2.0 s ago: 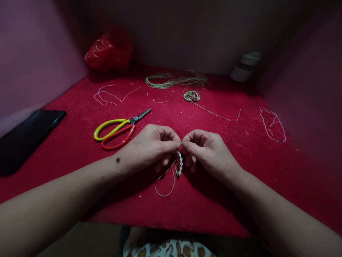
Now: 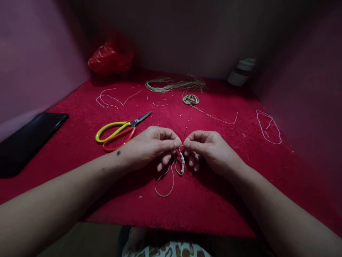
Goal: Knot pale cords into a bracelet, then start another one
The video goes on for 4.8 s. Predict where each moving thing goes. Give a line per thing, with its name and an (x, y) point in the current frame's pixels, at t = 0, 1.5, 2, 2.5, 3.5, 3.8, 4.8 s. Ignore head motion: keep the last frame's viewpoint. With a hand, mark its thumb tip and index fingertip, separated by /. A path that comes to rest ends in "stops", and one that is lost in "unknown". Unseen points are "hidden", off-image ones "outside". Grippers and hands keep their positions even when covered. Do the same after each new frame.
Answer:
right hand: (183, 145)/(186, 149) (180, 150)/(183, 142) (178, 149)/(183, 142) (181, 145)/(183, 141) (183, 146)/(185, 142) (179, 148)/(182, 144) (179, 145)/(183, 147)

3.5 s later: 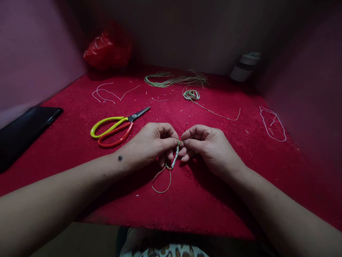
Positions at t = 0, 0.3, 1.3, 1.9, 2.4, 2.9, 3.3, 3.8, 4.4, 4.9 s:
pale green knotted cord bracelet with white beads: (176, 155) (176, 155) (179, 155) (180, 155) (180, 155) (181, 155) (180, 156) (179, 156) (181, 157) (183, 159)
right hand: (183, 143)/(185, 138) (178, 144)/(182, 140) (179, 141)/(183, 143) (178, 141)/(184, 143) (178, 141)/(183, 142) (178, 142)/(181, 143) (179, 144)/(180, 144) (180, 140)/(175, 148) (182, 141)/(180, 151) (182, 143)/(182, 152)

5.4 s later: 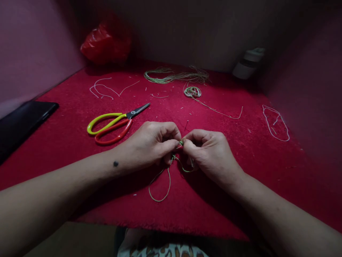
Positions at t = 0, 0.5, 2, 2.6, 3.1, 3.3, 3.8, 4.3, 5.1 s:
pale green knotted cord bracelet with white beads: (181, 157) (182, 153) (183, 158) (183, 157) (178, 160) (180, 160) (177, 159) (180, 157) (179, 135)
left hand: (177, 144)/(180, 146) (177, 141)/(179, 143) (175, 144)/(178, 149) (176, 144)/(178, 146) (177, 144)/(178, 146) (178, 144)/(178, 146) (184, 144)/(180, 148) (184, 141)/(182, 145) (179, 125)/(177, 127)
right hand: (184, 144)/(182, 152) (182, 139)/(180, 143) (185, 140)/(186, 145) (179, 142)/(178, 144) (179, 147)/(177, 149) (180, 144)/(180, 150) (186, 138)/(184, 141) (187, 134)/(186, 134) (177, 140)/(181, 143)

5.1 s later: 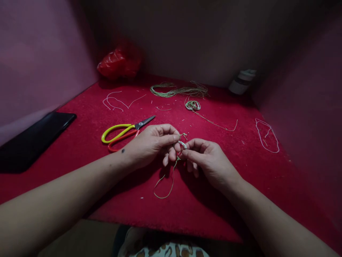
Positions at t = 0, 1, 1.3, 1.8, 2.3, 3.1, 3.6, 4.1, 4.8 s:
pale green knotted cord bracelet with white beads: (182, 146) (182, 141) (182, 142) (180, 144) (183, 147) (185, 156) (184, 153) stops
left hand: (182, 138)/(179, 139) (177, 129)/(174, 130) (178, 130)/(174, 131) (179, 132)/(175, 134) (179, 135)/(177, 138) (183, 146)/(182, 150) (182, 142)/(180, 146) (181, 141)/(180, 145) (185, 146)/(184, 148)
right hand: (179, 151)/(183, 153) (185, 148)/(184, 146) (187, 149)/(186, 142) (184, 153)/(184, 146) (184, 150)/(185, 150) (183, 151)/(183, 150) (184, 149)/(183, 154) (184, 150)/(181, 155) (181, 150)/(182, 154)

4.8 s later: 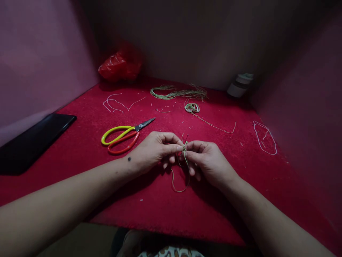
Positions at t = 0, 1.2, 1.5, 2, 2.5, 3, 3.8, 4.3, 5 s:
left hand: (185, 148)/(183, 150) (181, 144)/(181, 146) (183, 145)/(183, 148) (183, 147)/(180, 147) (184, 147)/(183, 150) (187, 148)/(183, 148) (187, 143)/(182, 149) (186, 144)/(182, 150) (182, 142)/(181, 140)
right hand: (181, 152)/(181, 156) (184, 147)/(185, 149) (186, 146)/(185, 148) (184, 148)/(185, 149) (181, 152)/(182, 157) (183, 150)/(184, 156) (185, 145)/(183, 152) (183, 146)/(187, 155) (189, 141)/(190, 147)

